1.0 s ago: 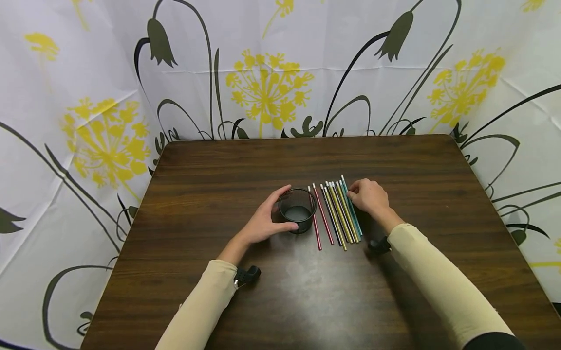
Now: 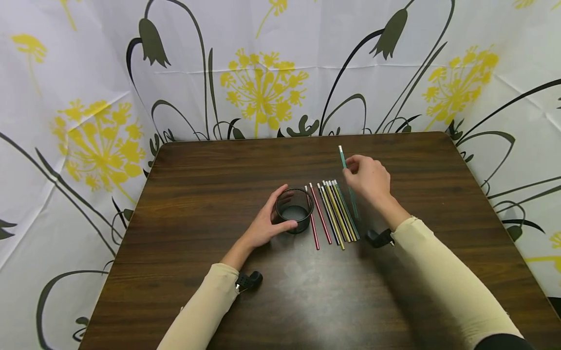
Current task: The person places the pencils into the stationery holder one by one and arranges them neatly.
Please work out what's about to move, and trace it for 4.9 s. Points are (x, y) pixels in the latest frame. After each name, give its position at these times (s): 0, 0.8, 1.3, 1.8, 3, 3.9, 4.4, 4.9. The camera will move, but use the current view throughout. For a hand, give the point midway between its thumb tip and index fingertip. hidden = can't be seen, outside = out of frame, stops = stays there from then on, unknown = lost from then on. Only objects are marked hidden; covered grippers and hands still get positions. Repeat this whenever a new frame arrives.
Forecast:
teal pencil: (350, 183) (299, 193) (296, 203) (295, 201) (294, 191) stops
right hand: (333, 166) (290, 186) (285, 198) (284, 198) (283, 185) (328, 185) (330, 195) (333, 194)

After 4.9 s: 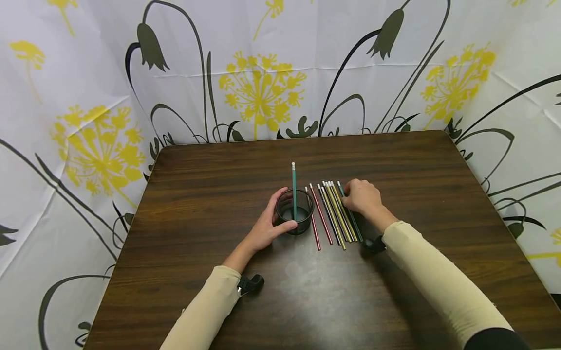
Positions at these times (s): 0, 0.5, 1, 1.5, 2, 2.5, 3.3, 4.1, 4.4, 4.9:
teal pencil: (351, 212) (347, 188) (315, 172) (302, 197) (301, 200) (300, 196) (298, 192) stops
right hand: (333, 195) (331, 171) (305, 162) (292, 189) (291, 194) (290, 189) (287, 184) (309, 177) (326, 189) (329, 197)

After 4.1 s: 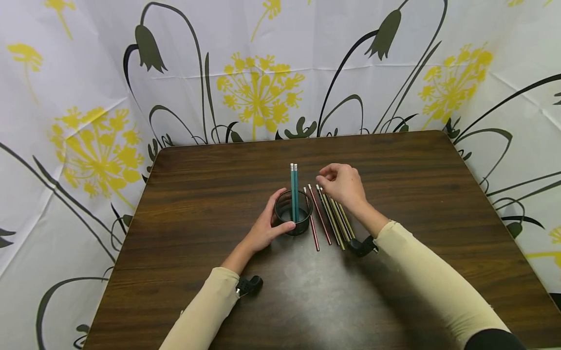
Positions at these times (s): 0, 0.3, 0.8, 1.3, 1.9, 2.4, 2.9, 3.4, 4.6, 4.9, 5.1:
yellow pencil: (345, 215) (345, 215) (344, 213) (346, 213) (335, 179) (305, 181) (290, 204) (288, 206) (290, 193) stops
right hand: (307, 178) (325, 189) (327, 198) (330, 198) (321, 165) (293, 173) (278, 197) (277, 202) (279, 187) (280, 187) (287, 182)

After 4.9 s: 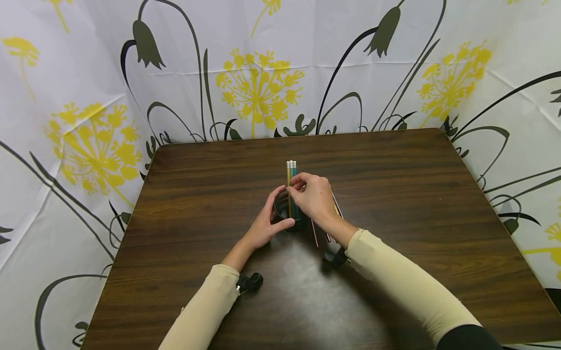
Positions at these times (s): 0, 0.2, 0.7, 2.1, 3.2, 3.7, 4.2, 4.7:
dark blue pencil: (339, 209) (339, 209) (339, 209) (342, 184) (304, 195) (303, 197) (299, 195) (299, 191)
right hand: (279, 185) (286, 179) (322, 190) (329, 171) (293, 190) (292, 193) (289, 191) (289, 185)

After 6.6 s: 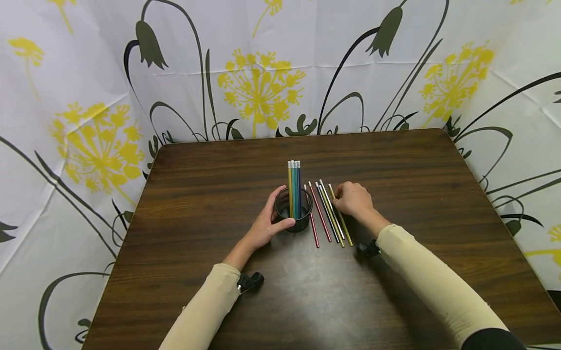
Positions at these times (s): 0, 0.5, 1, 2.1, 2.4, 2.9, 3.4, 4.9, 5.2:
yellow pencil: (341, 215) (338, 195) (317, 172) (289, 201) (288, 202) (287, 196) (288, 191) stops
right hand: (324, 198) (322, 177) (308, 157) (277, 194) (277, 196) (276, 190) (277, 184) (318, 196) (319, 199)

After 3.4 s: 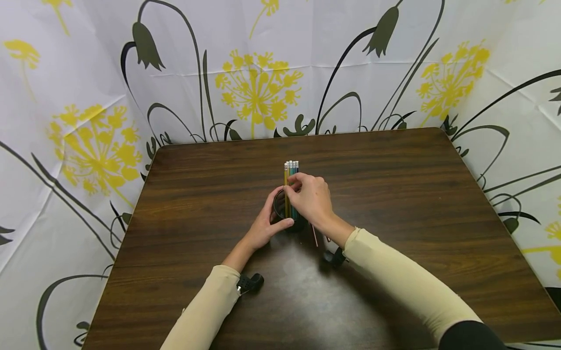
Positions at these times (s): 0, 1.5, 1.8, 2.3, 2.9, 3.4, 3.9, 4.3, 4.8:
black pencil: (331, 210) (331, 210) (336, 213) (338, 208) (329, 169) (308, 180) (303, 196) (300, 198) (301, 193)
right hand: (276, 184) (316, 196) (318, 199) (322, 193) (319, 156) (299, 174) (293, 191) (291, 193) (292, 188)

